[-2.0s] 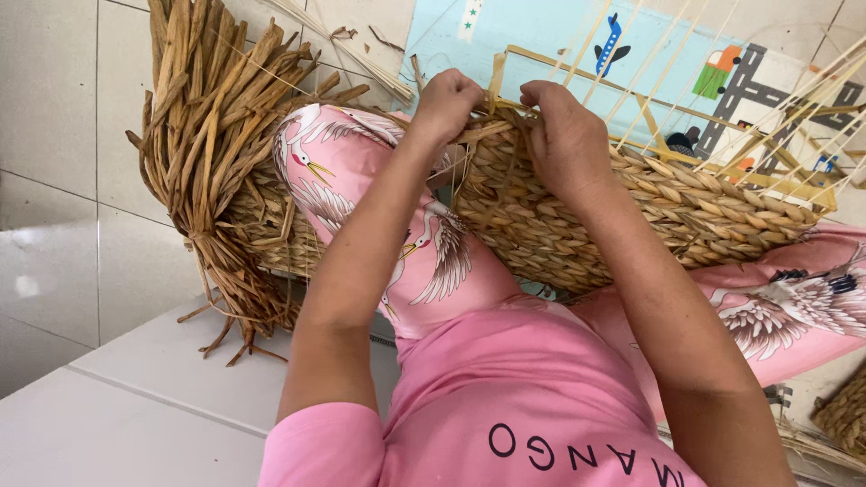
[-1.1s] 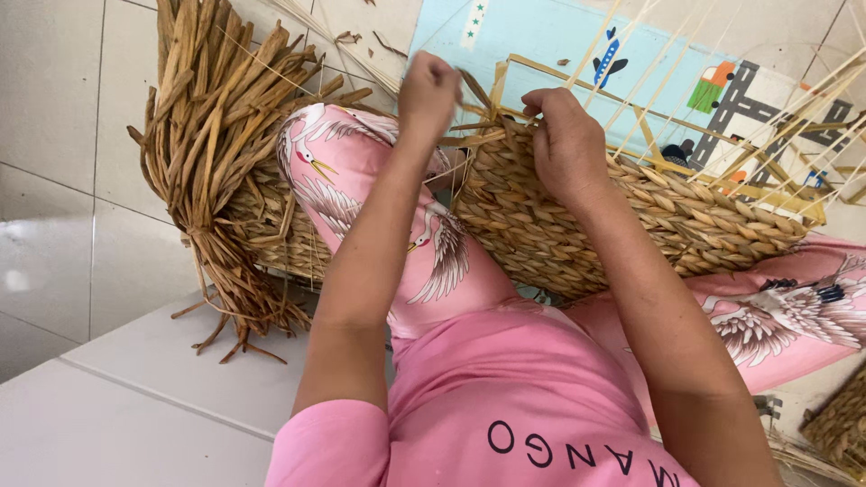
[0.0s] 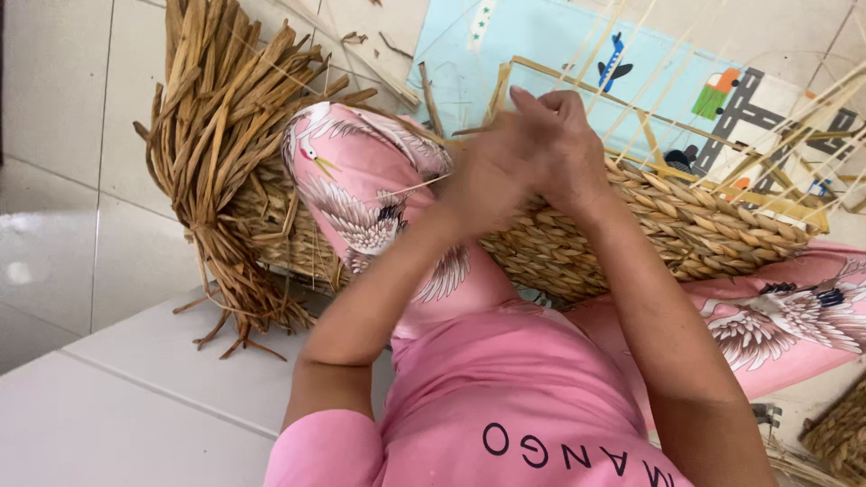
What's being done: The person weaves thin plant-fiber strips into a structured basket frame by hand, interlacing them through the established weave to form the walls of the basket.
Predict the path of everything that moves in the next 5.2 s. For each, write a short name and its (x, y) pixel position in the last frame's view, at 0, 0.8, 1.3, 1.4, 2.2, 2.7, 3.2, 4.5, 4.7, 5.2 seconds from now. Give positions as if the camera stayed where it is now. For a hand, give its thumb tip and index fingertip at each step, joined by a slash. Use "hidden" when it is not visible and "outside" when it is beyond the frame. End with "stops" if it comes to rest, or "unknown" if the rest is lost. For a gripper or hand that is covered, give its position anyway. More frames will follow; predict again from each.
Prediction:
flat tan fiber strip: hidden (429, 120) (424, 64) (423, 64) (452, 76) (462, 108) hidden hidden hidden (509, 159)
thin brown fiber strip: hidden (625, 198) (622, 191) (624, 191) (514, 227) (508, 228) (507, 227) (506, 231) stops
left hand: (519, 149)/(537, 129) (480, 131)/(479, 129) (491, 116)/(485, 104) (493, 114)/(487, 101) (491, 99)/(488, 98) (498, 103)/(511, 114) (500, 104)/(518, 110) (504, 106)/(514, 107) (504, 105)/(508, 104) (502, 107)/(504, 97)
right hand: (523, 142)/(525, 103) (529, 133)/(532, 141) (530, 129)/(532, 139) (530, 128)/(531, 138) (503, 178)/(495, 159) (550, 112)/(549, 113) (553, 113)/(563, 102) (529, 122)/(537, 116) (518, 104)/(527, 93) (544, 204)/(551, 186)

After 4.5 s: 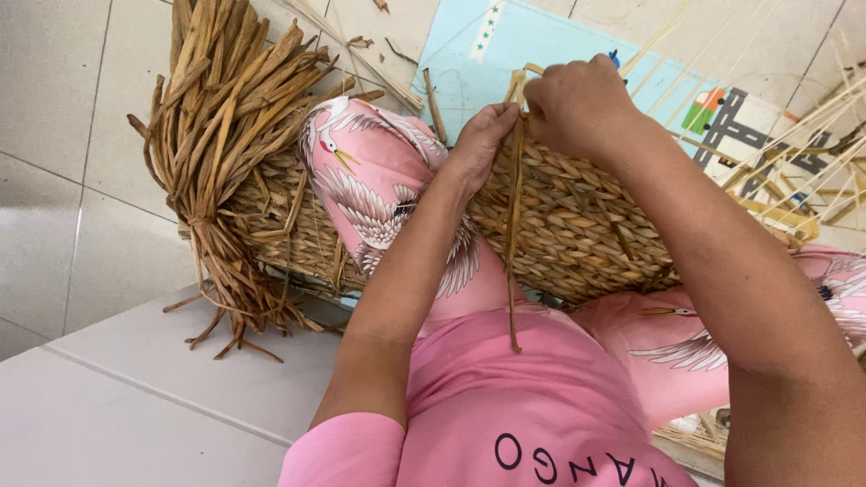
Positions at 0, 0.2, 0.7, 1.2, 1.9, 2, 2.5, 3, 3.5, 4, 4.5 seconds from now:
woven basket with upright stakes: (616, 221) (615, 218) (617, 220) (625, 219) (637, 225) (637, 226) (629, 223) stops
flat tan fiber strip: hidden hidden (528, 153) (573, 216) (569, 203) (568, 203) (563, 200) (559, 162) (564, 195) (695, 132) (595, 159)
thin brown fiber strip: (511, 230) (509, 228) (507, 231) (518, 234) (633, 91) (575, 95) (584, 139) hidden hidden hidden hidden
left hand: (514, 104)/(522, 106) (514, 104)/(516, 103) (513, 105)/(515, 95) (521, 122)/(535, 111) (531, 120)/(530, 113) (534, 120)/(535, 113) (536, 125)/(532, 121) (540, 144)/(553, 129) (547, 124)/(549, 115) (548, 135)/(547, 135) (558, 137)/(569, 129)
right hand: (541, 120)/(549, 114) (532, 101)/(540, 91) (561, 199)/(567, 182) (647, 328)/(630, 307) (547, 140)/(551, 122) (542, 159)/(543, 141) (593, 150)/(602, 141) (571, 177)/(581, 175) (549, 162)/(558, 150) (628, 165)/(659, 130) (607, 188)/(617, 176)

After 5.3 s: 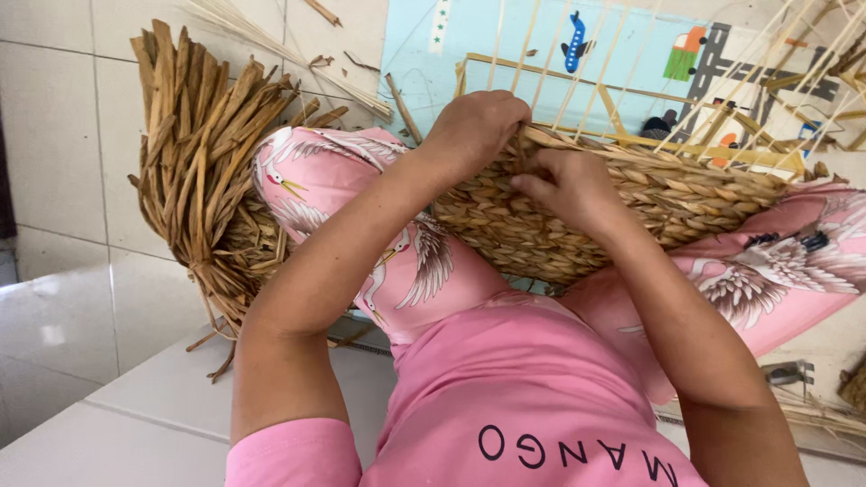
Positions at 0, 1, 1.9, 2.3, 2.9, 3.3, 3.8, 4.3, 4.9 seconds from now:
woven basket with upright stakes: (598, 206) (561, 192) (572, 178) (580, 189) (599, 187) (605, 192) (607, 190) (608, 197) (567, 191)
flat tan fiber strip: (548, 138) hidden hidden hidden (632, 191) (674, 129) (628, 119) (619, 141) (597, 126)
left hand: (516, 124)/(520, 121) (558, 100)/(551, 104) (573, 79)/(566, 83) (569, 89)/(583, 61) (569, 111)/(566, 111) (567, 110)/(562, 104) (568, 118)/(566, 117) (587, 116)/(587, 111) (610, 106)/(606, 104)
right hand: (521, 184)/(536, 178) (564, 141)/(561, 134) (607, 109)/(617, 113) (603, 123)/(612, 118) (643, 109)/(624, 102) (583, 138)/(579, 125) (657, 132)/(688, 100) (614, 152)/(625, 147) (628, 163)/(633, 159)

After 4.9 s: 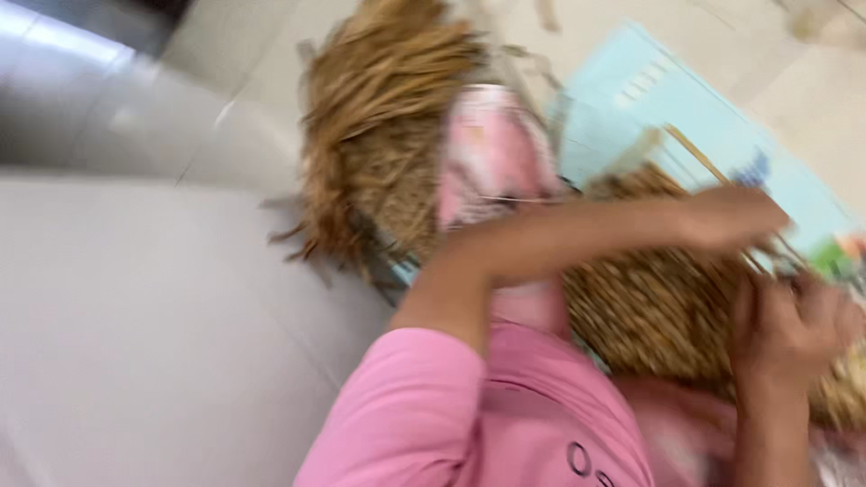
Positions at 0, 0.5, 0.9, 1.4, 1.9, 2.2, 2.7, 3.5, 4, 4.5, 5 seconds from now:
woven basket with upright stakes: (683, 298) (704, 295) (734, 323) (744, 340) (752, 356) (747, 319) (739, 329) (733, 323) (775, 379) stops
flat tan fiber strip: (771, 257) (796, 268) (817, 277) (781, 372) (780, 407) (780, 407) (780, 407) (780, 407) (780, 407) (780, 407) (799, 459)
long golden fiber strip: hidden hidden hidden hidden hidden hidden (487, 216) (474, 164) outside outside outside
left hand: (769, 248)/(765, 244) (820, 246)/(812, 247) (775, 256)/(785, 252) (764, 278)/(766, 272) (796, 291)/(811, 271) (475, 155)/(473, 149) (462, 242)/(464, 230) (493, 178)/(478, 180) outside (790, 315)/(788, 304) (775, 377)/(757, 373)
right hand: (770, 305)/(776, 304) (806, 263)/(796, 256) (800, 301)/(818, 294) (769, 377)/(762, 382) outside outside (757, 277)/(771, 262) (846, 366)/(865, 367) outside outside (784, 396)/(789, 390)

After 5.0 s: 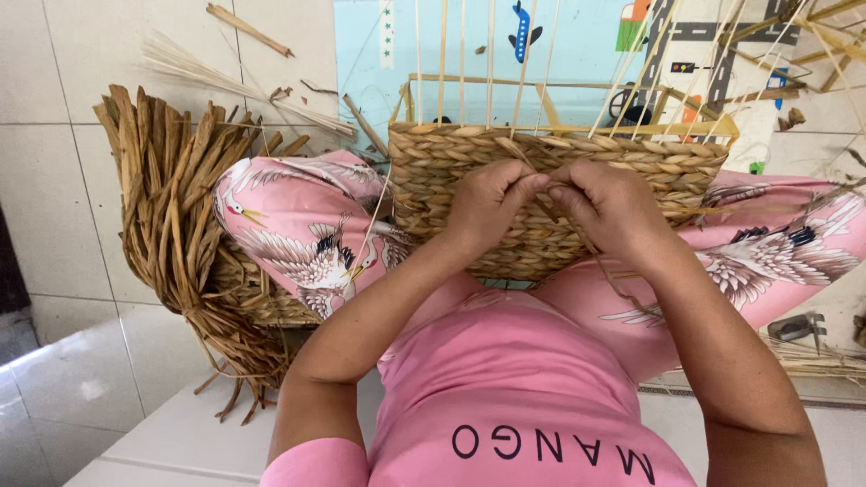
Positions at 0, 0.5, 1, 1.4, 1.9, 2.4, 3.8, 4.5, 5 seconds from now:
woven basket with upright stakes: (555, 189) (549, 196) (547, 197) (549, 197) (550, 200) (550, 198) (549, 196) (544, 199) (538, 196)
flat tan fiber strip: (585, 237) (552, 223) (527, 181) (599, 101) (602, 132) (561, 140) (538, 210) (544, 186) (544, 186)
long golden fiber strip: (690, 211) (600, 146) hidden hidden hidden (549, 180) (616, 149) (565, 249) (574, 249)
left hand: (542, 182)/(535, 187) (495, 159)/(495, 153) (503, 124)/(509, 112) (520, 140)/(515, 139) (521, 143)/(524, 134) (520, 139)/(522, 136) (542, 147)/(546, 138) (518, 132)/(519, 139) (516, 150)/(513, 156)
right hand: (555, 193)/(555, 183) (535, 152)/(539, 138) (528, 176)/(535, 156) (559, 140)/(558, 136) (552, 158)/(536, 165) (571, 162)/(579, 161) (558, 159)/(561, 143) (536, 163)/(534, 148) (535, 170)/(530, 149)

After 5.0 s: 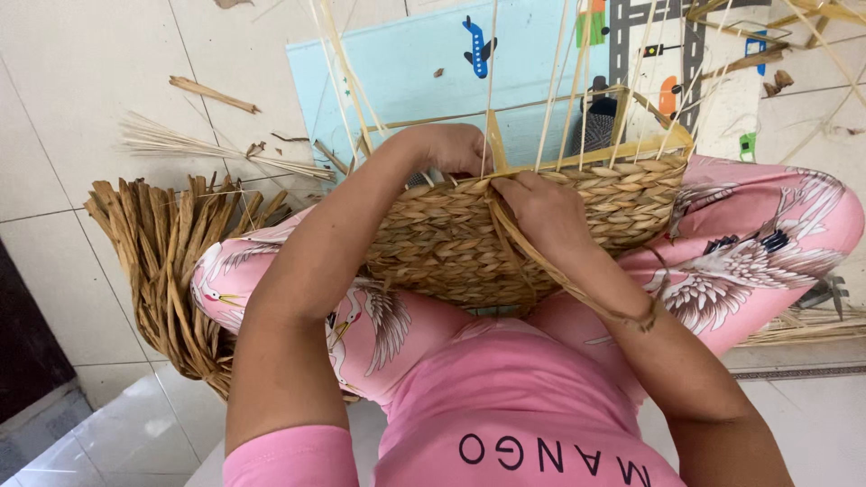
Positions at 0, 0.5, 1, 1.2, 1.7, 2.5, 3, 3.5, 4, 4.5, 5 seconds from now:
woven basket with upright stakes: (514, 223) (511, 223) (514, 226) (508, 227) (503, 227) (495, 222) (508, 213) (515, 204) (503, 206) stops
long golden fiber strip: (558, 277) (551, 255) (563, 224) (643, 189) (562, 125) (537, 135) (564, 87) hidden hidden hidden hidden
left hand: (487, 175)/(485, 181) (489, 172)/(479, 180) (481, 162)/(483, 170) (480, 172)/(482, 175) (485, 162)/(465, 167) (483, 71)/(490, 64) (485, 127)/(484, 137) (530, 149)/(522, 146) (544, 187)/(531, 152) (544, 152)/(517, 124) (504, 138)/(491, 139)
right hand: (506, 201)/(498, 179) (496, 191)/(502, 179) (569, 143)/(570, 131) (580, 107)/(582, 97) (518, 154)/(523, 153) (554, 127)/(558, 119) (601, 90)/(610, 92) unknown

